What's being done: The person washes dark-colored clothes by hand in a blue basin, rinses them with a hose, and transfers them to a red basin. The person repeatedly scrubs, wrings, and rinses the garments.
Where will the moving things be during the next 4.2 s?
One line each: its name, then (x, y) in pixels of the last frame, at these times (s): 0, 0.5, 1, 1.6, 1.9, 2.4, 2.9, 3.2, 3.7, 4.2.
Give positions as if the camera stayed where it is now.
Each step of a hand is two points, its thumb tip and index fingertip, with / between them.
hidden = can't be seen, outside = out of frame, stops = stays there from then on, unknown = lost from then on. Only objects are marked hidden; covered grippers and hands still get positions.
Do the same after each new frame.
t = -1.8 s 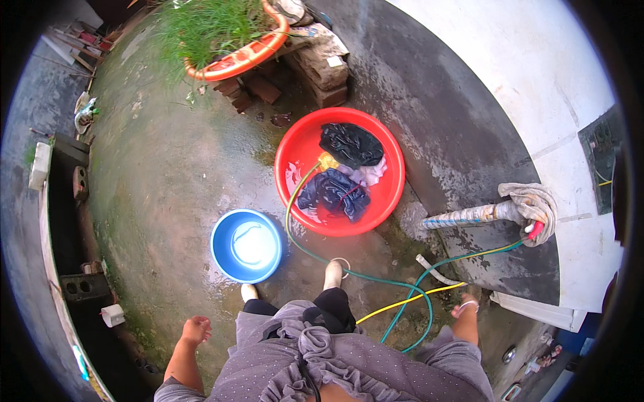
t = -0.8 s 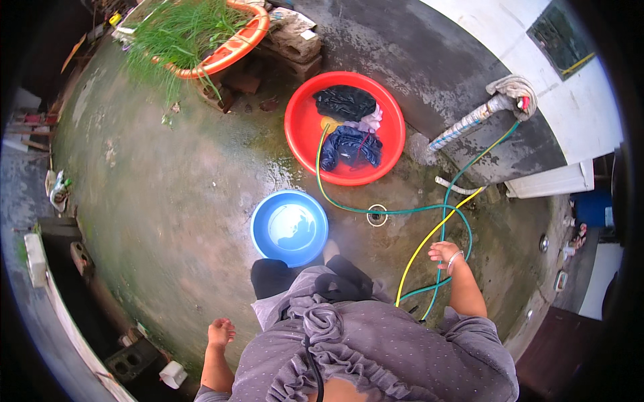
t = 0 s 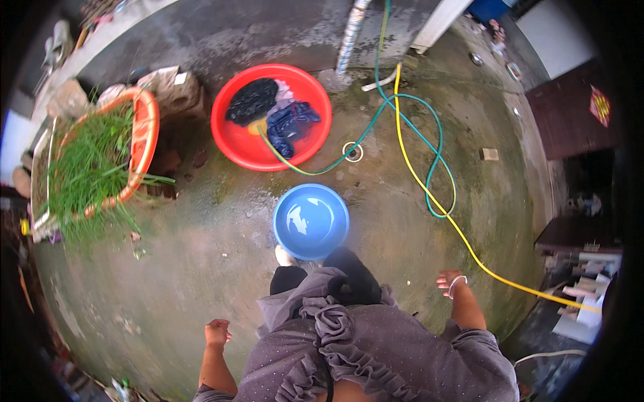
green garden hose: (378, 114) (378, 114) (378, 114) (378, 114) (378, 114) (378, 114) (378, 114) (378, 114) (378, 114) (358, 136)
left hand: (224, 322)/(227, 323) (250, 292)/(250, 291) (245, 279)/(243, 281) (212, 277)/(192, 311) (144, 109)/(120, 63) (427, 241)/(440, 246) (419, 112)/(459, 107) outside (264, 158)/(257, 157) (294, 131)/(295, 124)
right hand: (440, 271)/(438, 274) (434, 315)/(430, 317) (431, 311)/(428, 311) (408, 302)/(404, 301) (385, 319)/(382, 319) (400, 299)/(399, 300) (402, 292)/(399, 293) (386, 275)/(384, 277) (304, 187)/(312, 179) (309, 160)/(312, 160)

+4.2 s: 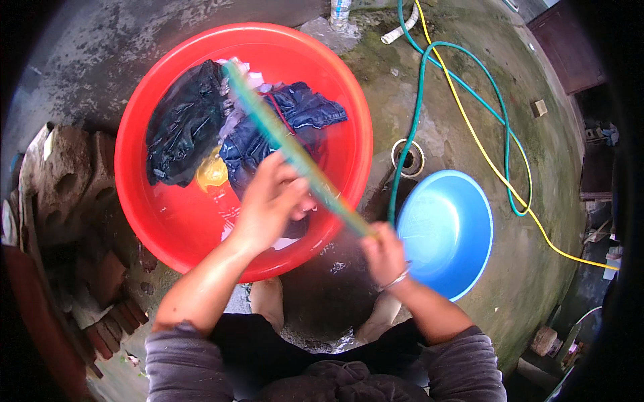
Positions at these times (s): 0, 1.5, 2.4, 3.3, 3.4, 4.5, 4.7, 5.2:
green garden hose: (415, 126) (426, 94) stops
navy blue garment: (277, 136) (240, 161) (261, 170) (252, 182) (255, 185) (275, 187) (274, 180) (259, 147)
left hand: (302, 181)/(295, 153) (182, 203)/(175, 150) (248, 213)/(230, 171) (211, 209)/(210, 182) (207, 214)/(207, 186) (248, 224)/(238, 185) (240, 212)/(228, 178) (175, 216)/(159, 185)
right hand: (361, 238)/(368, 232) (262, 214)/(262, 158) (324, 176)/(326, 148) (269, 184)/(280, 130) (264, 180)/(269, 131) (309, 213)/(306, 171) (311, 201)/(310, 168) (309, 154)/(293, 75)

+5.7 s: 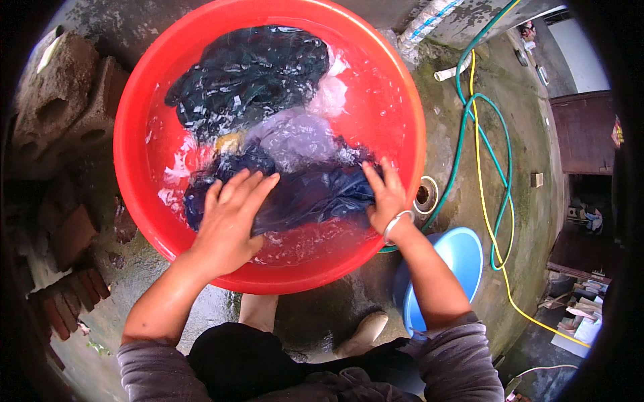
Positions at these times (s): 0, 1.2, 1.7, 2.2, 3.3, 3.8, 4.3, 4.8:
navy blue garment: (297, 193) (313, 202) (284, 194) (295, 180) (363, 197) (301, 190) (304, 181) (333, 188)
left hand: (253, 238)/(272, 182) (260, 255)/(273, 185) (228, 248)/(218, 184) (248, 217)/(251, 181) (253, 204)/(248, 177) (241, 220)/(217, 176) (252, 200)/(251, 164) (326, 248)/(330, 218)
right hand: (373, 206)/(365, 163) (345, 195)/(348, 163) (319, 236)/(325, 184) (310, 227)/(318, 200) (521, 208)/(534, 140) (337, 214)/(342, 166) (338, 195)/(316, 207) (356, 159)/(309, 149)

